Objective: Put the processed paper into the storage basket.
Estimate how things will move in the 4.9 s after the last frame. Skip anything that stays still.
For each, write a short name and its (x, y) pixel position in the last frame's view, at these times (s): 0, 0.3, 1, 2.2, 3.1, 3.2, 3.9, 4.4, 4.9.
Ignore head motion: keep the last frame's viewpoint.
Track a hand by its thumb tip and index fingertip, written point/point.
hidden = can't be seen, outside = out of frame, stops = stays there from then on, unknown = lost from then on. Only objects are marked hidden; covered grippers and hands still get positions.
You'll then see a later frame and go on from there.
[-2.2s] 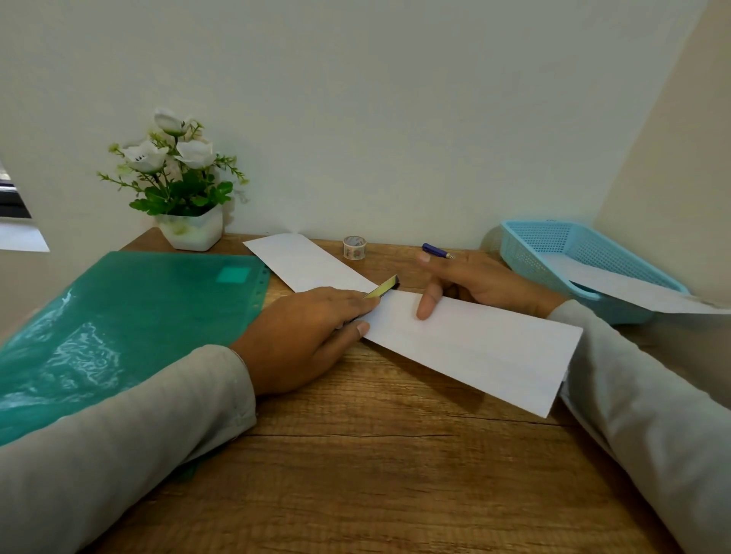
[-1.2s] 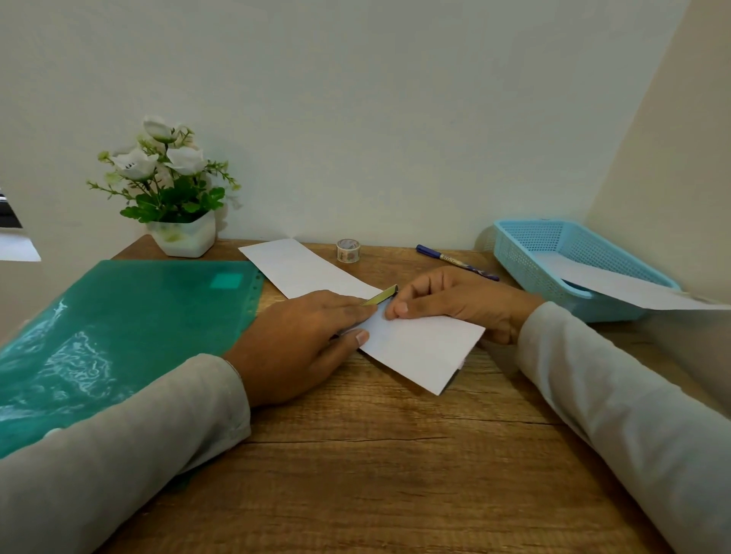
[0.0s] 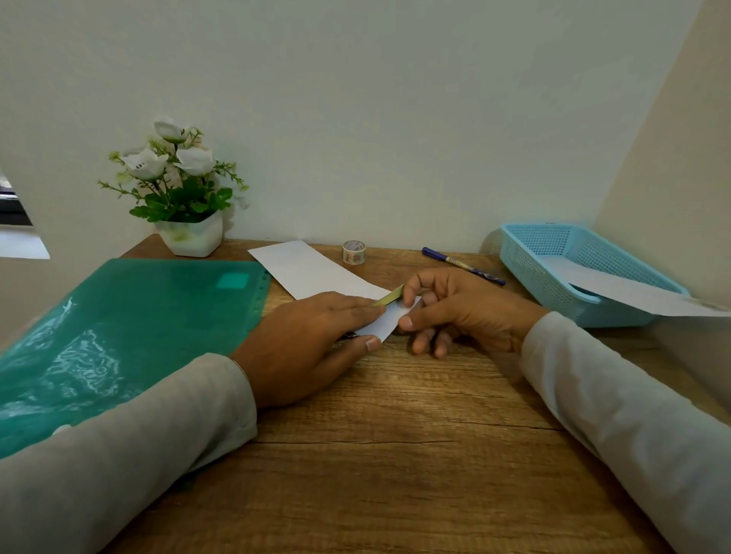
white envelope: (318, 278) (317, 277) (329, 273) (371, 204) (362, 202) (358, 202) (374, 224) (399, 334) (394, 340)
left hand: (376, 336)/(384, 302) (378, 337)/(386, 299) (390, 345)/(398, 271) (339, 121)/(362, 115) (326, 42)/outside (326, 49)/(333, 25) (318, 68)/(333, 90) (313, 296)/(314, 285) (327, 292)/(348, 276)
right hand: (405, 328)/(403, 304) (397, 322)/(396, 282) (395, 291)/(383, 292) (404, 104)/(399, 94) (429, 81)/(452, 40) (419, 80)/(435, 38) (391, 166)/(389, 149) (392, 296)/(389, 273) (390, 305)/(374, 300)

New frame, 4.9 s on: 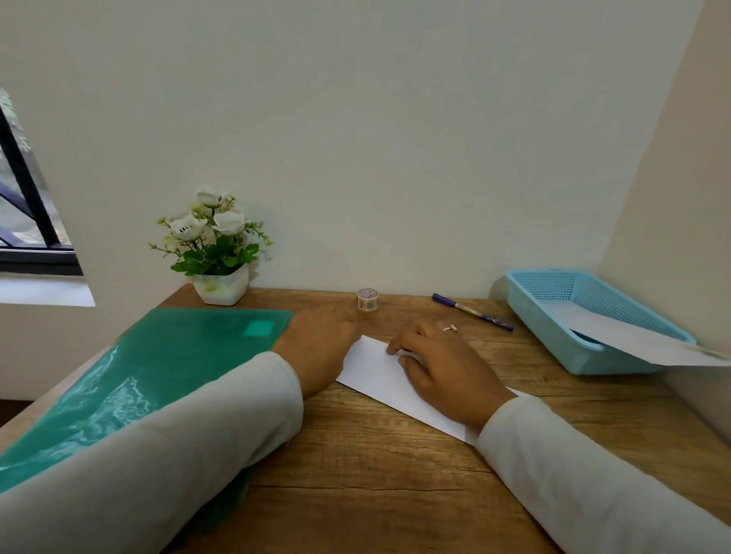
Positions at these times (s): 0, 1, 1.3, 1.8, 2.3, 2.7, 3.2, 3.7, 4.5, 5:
white envelope: (407, 386) (338, 381) (355, 388) (350, 386) (372, 387) (352, 385) (370, 387) (376, 386) (379, 392) (418, 374)
left hand: (343, 339)/(362, 323) (316, 372)/(338, 353) (317, 376)/(338, 352) (318, 376)/(338, 354) (325, 367)/(345, 342) (325, 369)/(338, 353) (327, 373)/(338, 355) (326, 365)/(338, 352) (323, 369)/(337, 357) (317, 360)/(331, 341)
right hand: (402, 352)/(387, 347) (357, 362)/(332, 350) (359, 346)/(334, 346) (362, 349)/(334, 349) (374, 344)/(349, 336) (359, 352)/(330, 356) (372, 339)/(345, 339) (373, 341)/(348, 335) (365, 346)/(348, 341) (338, 407)/(333, 361)

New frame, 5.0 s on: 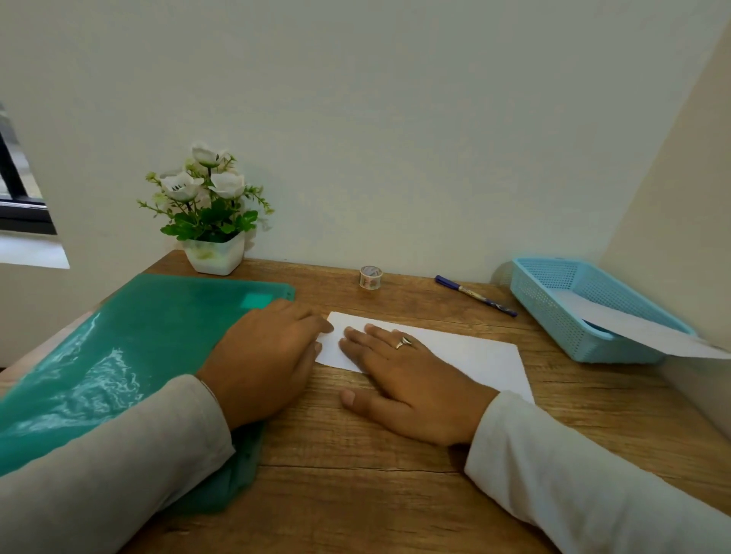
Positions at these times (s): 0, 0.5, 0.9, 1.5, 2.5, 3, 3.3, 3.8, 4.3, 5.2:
white envelope: (440, 356) (385, 344) (382, 341) (389, 341) (398, 352) stops
small roll of stamp stickers: (370, 278) (370, 278) (370, 278) (370, 278) (394, 313) (399, 321) stops
left hand: (324, 337)/(336, 318) (336, 354)/(332, 318) (342, 352)/(341, 308) (354, 333)/(353, 309) (395, 323)/(389, 316) (402, 328)/(398, 330) stops
right hand: (345, 387)/(337, 339) (364, 368)/(370, 322) (360, 365)/(366, 317) (417, 344)/(436, 305) (416, 341)/(434, 303) (403, 337)/(407, 319) (408, 335)/(410, 319) (406, 337)/(408, 320) (413, 334)/(407, 317) (409, 336)/(409, 330)

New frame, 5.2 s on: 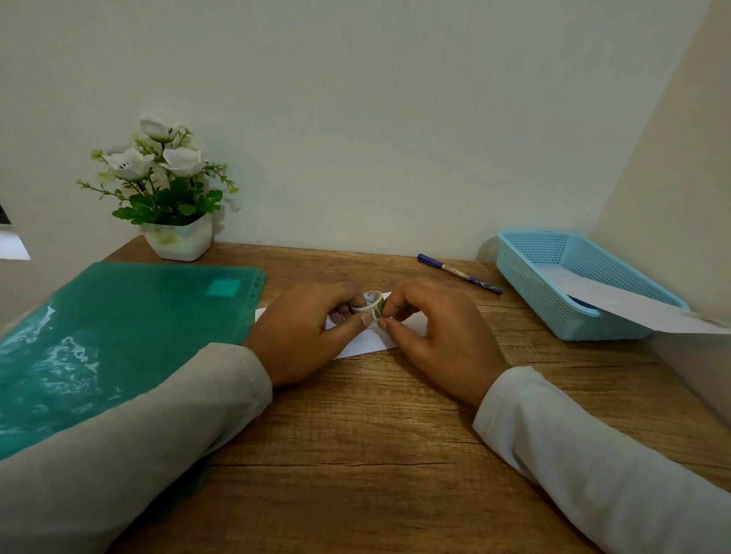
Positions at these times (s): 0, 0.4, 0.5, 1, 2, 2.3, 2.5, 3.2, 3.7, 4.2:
white envelope: (361, 340) (361, 340) (361, 340) (361, 340) (361, 340) (361, 340) (361, 340) (361, 340) (383, 321) (386, 326)
small roll of stamp stickers: (369, 306) (369, 307) (369, 306) (368, 306) (346, 254) stops
green stamp sticker: (380, 308) (383, 308) (384, 307) (386, 307) (416, 285) (413, 288) (412, 286) (404, 299) (438, 288) (440, 292)
left hand: (371, 312)/(371, 314) (372, 310)/(371, 314) (371, 309)/(372, 313) (373, 307)/(373, 310) (346, 246)/(346, 246) (422, 282)/(409, 307) (420, 283)/(417, 307) (401, 295)/(405, 313) (407, 314)/(406, 290) (409, 319)/(401, 301)
right hand: (382, 320)/(383, 314) (388, 312)/(387, 313) (392, 310)/(388, 309) (395, 312)/(393, 310) (417, 295)/(417, 296) (414, 291)/(417, 297) (414, 295)/(412, 298) (413, 299)/(415, 286) (454, 292)/(452, 284) (455, 293)/(451, 287)

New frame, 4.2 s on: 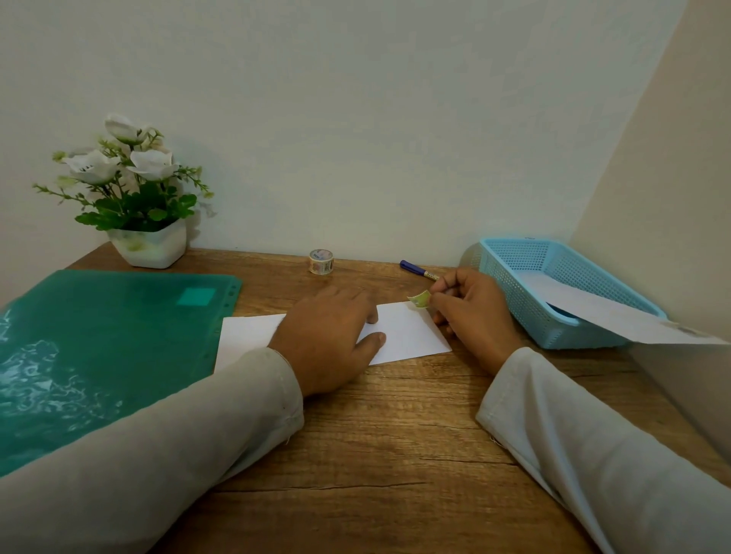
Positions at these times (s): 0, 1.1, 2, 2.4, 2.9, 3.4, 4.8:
white envelope: (363, 336) (330, 342) stops
green stamp sticker: (420, 299) (407, 305) (405, 308) stops
left hand: (387, 328)/(380, 310) (398, 315)/(404, 289) (397, 319)/(399, 298) (395, 321)/(387, 293) (393, 322)/(385, 286) stops
right hand: (436, 301)/(431, 294) (412, 300)/(417, 301) (416, 300)/(409, 302) (403, 310)/(403, 311) (408, 320)/(391, 308) (404, 314)/(393, 300) (405, 317)/(388, 298)

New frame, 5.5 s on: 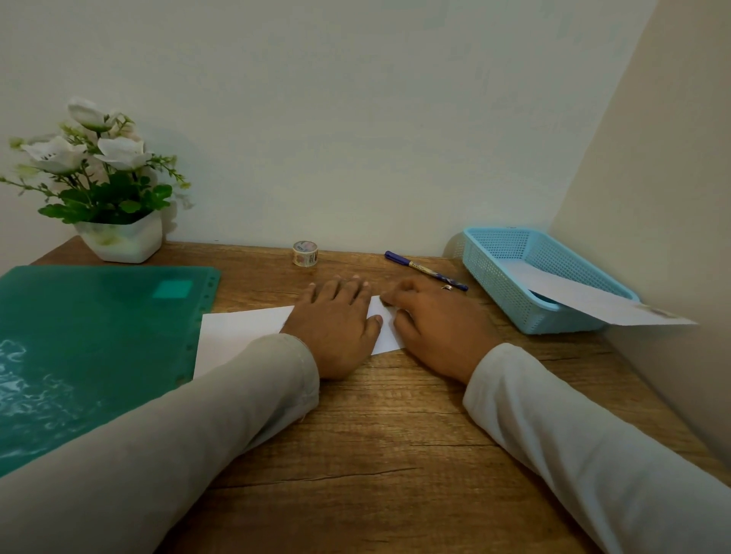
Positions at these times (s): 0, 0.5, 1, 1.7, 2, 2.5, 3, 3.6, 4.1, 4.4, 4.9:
white envelope: (314, 335) (314, 335) (318, 332) (326, 339) (344, 318) (465, 267) (643, 243) (602, 291) (597, 296) (597, 292) (619, 305)
green stamp sticker: (390, 301) (390, 301) (395, 303) (409, 298) (443, 287) (591, 257) outside hidden hidden hidden (698, 319)
left hand: (379, 313)/(370, 276) (381, 315)/(370, 279) (327, 352)/(310, 296) (316, 316)/(323, 301) (322, 285)/(324, 277) (344, 249)/(347, 248) (487, 193)/(470, 223) (589, 313)/(576, 310) (605, 328)/(610, 318) (565, 313)/(574, 298) (262, 314)/(249, 288)
right hand: (393, 306)/(381, 290) (399, 322)/(393, 311) (386, 325)/(390, 298) (406, 314)/(423, 269) (444, 284)/(444, 273) (611, 257)/(611, 262) outside (698, 285)/(699, 289) (661, 308)/(668, 316) (658, 289)/(662, 298) (394, 323)/(401, 302)

